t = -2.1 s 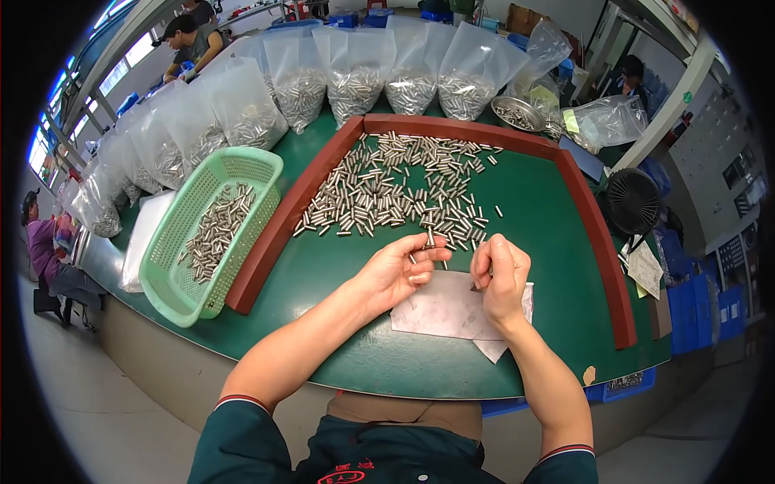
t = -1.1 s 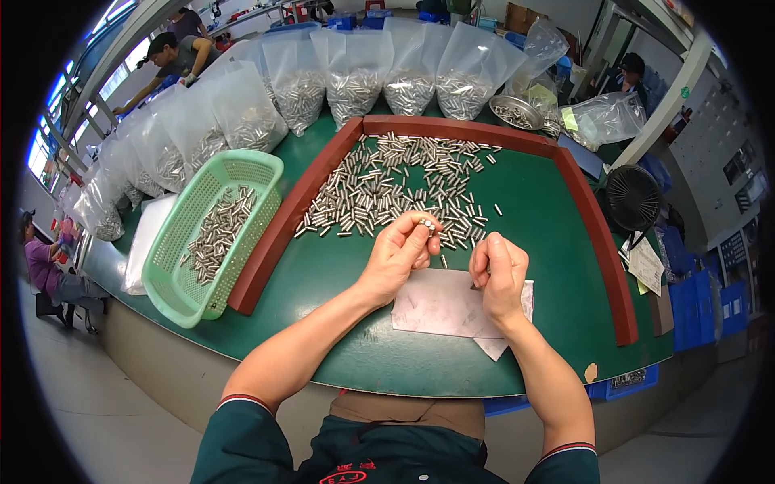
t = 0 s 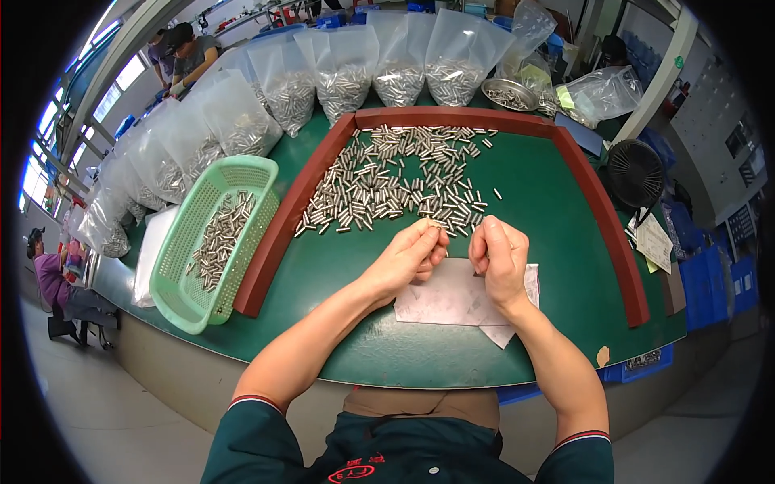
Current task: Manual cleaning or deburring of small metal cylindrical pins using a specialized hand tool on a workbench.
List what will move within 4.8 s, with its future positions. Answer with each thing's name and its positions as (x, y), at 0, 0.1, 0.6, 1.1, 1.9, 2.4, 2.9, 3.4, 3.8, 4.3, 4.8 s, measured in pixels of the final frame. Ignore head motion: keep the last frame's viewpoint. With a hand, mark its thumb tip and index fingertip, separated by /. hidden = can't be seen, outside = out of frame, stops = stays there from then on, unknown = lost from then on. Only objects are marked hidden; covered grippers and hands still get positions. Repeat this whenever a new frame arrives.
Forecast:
flat metal deburring blade: (478, 273) (476, 271) (481, 264) (469, 278) (465, 277) (462, 278) (459, 278) (472, 272) (482, 267) stops
small bunch of metal pins: (435, 225) (435, 251) (430, 284) (437, 280) (439, 280) (437, 280) (435, 279) (422, 250) (410, 225) (449, 237) (426, 222)
left hand: (437, 232)/(442, 247) (447, 252)/(449, 261) (433, 270)/(430, 279) (432, 283)/(429, 279) (432, 283)/(427, 279) (432, 283)/(426, 281) (433, 281)/(427, 279) (424, 247)/(421, 254) (413, 201)/(424, 222) (447, 247)/(446, 243) (419, 218)/(424, 218)
right hand: (486, 219)/(476, 258) (486, 217)/(478, 255) (524, 206)/(511, 256) (513, 214)/(504, 264) (508, 215)/(500, 262) (507, 218)/(499, 265) (495, 226)/(485, 273) (545, 204)/(529, 246) (518, 208)/(513, 252) (520, 204)/(514, 246) (524, 203)/(517, 244)

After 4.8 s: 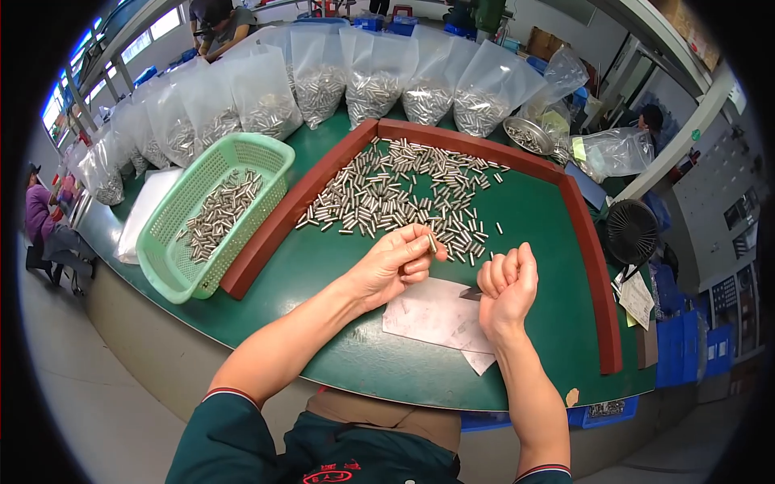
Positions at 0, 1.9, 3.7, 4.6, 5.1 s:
flat metal deburring blade: (472, 293) (473, 293) (475, 292) (454, 303) (453, 306)
small metal pins: hidden hidden (431, 239) (431, 299) (432, 305)
left hand: (426, 238)/(429, 239) (400, 238)/(397, 232) (426, 248)/(430, 235) (425, 305)/(424, 298) (426, 309)/(424, 299)
right hand: (525, 243)/(512, 280) (526, 242)/(515, 279) (525, 241)/(515, 274) (506, 250)/(495, 291) (502, 250)/(495, 293)

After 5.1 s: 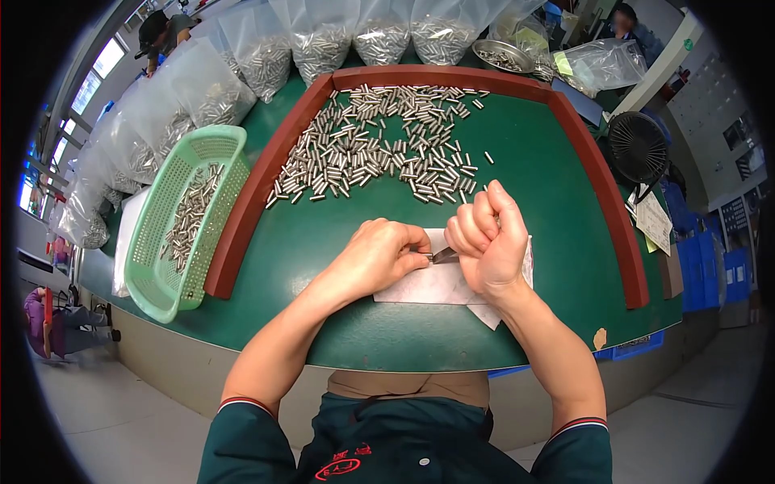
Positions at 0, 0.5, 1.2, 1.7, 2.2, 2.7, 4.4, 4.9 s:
flat metal deburring blade: (447, 255) (445, 255) (442, 255) (450, 249) (449, 250) (446, 250) (448, 251) (676, 339)
left hand: (421, 262)/(418, 252) (420, 262)/(417, 253) (420, 264)/(418, 253) (423, 263)/(417, 252) (418, 264)/(417, 252) (419, 262)/(419, 253) (204, 140)/(205, 139) (290, 160)/(275, 137)

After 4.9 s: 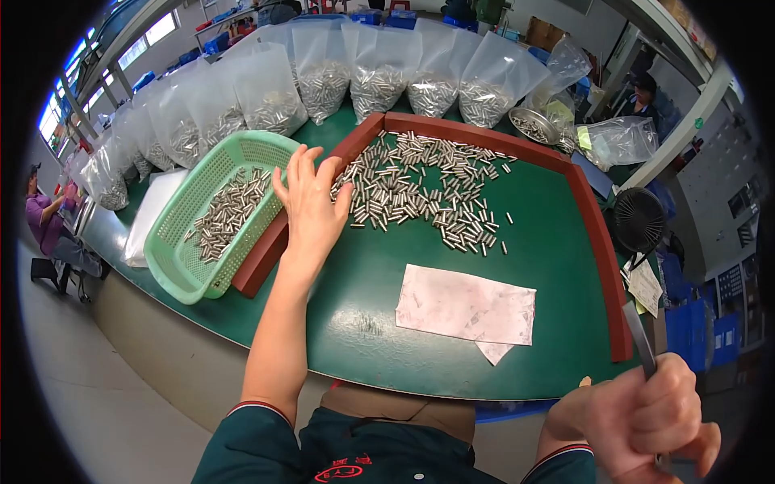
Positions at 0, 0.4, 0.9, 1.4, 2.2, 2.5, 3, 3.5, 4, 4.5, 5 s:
flat metal deburring blade: (645, 355) (699, 357) (715, 350) (704, 349) (485, 266) (481, 294) (462, 301) (470, 301) stops
small bunch of metal pins: hidden hidden hidden hidden hidden hidden hidden hidden hidden (427, 261) (427, 245)
left hand: (341, 187)/(333, 163) (354, 197)/(349, 175) (371, 209)/(370, 189) (417, 234)/(430, 220) (436, 251)/(443, 240) (440, 260)/(441, 251) (431, 252)/(433, 246) (425, 259)/(426, 255) (428, 264)/(422, 262) (421, 270)/(423, 257) (421, 260)/(417, 262)

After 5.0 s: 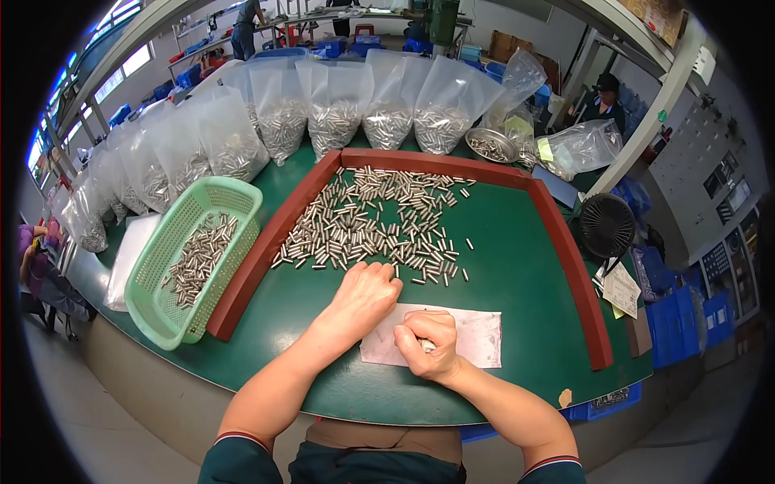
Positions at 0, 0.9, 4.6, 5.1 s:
small bunch of metal pins: (386, 280) (382, 250) (400, 324) (399, 324)
left hand: (383, 295)/(380, 297) (382, 258)/(389, 246) (395, 326)/(394, 320) (396, 326)/(397, 320)

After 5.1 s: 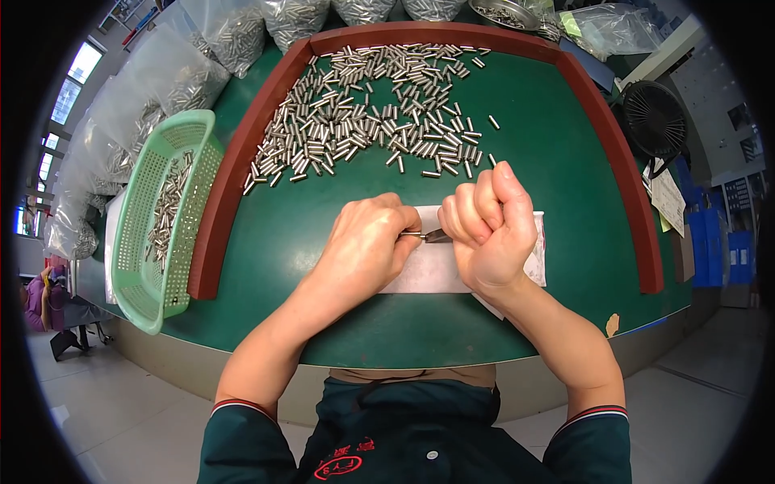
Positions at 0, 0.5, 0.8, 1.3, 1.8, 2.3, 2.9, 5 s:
small bunch of metal pins: (412, 234) (412, 232) (413, 230) (407, 182) (402, 171) (396, 169) (356, 171) (400, 155)
left hand: (409, 238)/(408, 229) (409, 235)/(410, 227) (410, 236)/(414, 224) (409, 192)/(411, 183) (404, 177)/(408, 169) (383, 162)/(415, 161) (347, 140)/(365, 159) (390, 152)/(408, 152)
right hand: (502, 162)/(497, 224) (486, 168)/(485, 226) (478, 167)/(480, 224) (502, 164)/(500, 221) (492, 162)/(496, 218) (497, 155)/(500, 212) stops

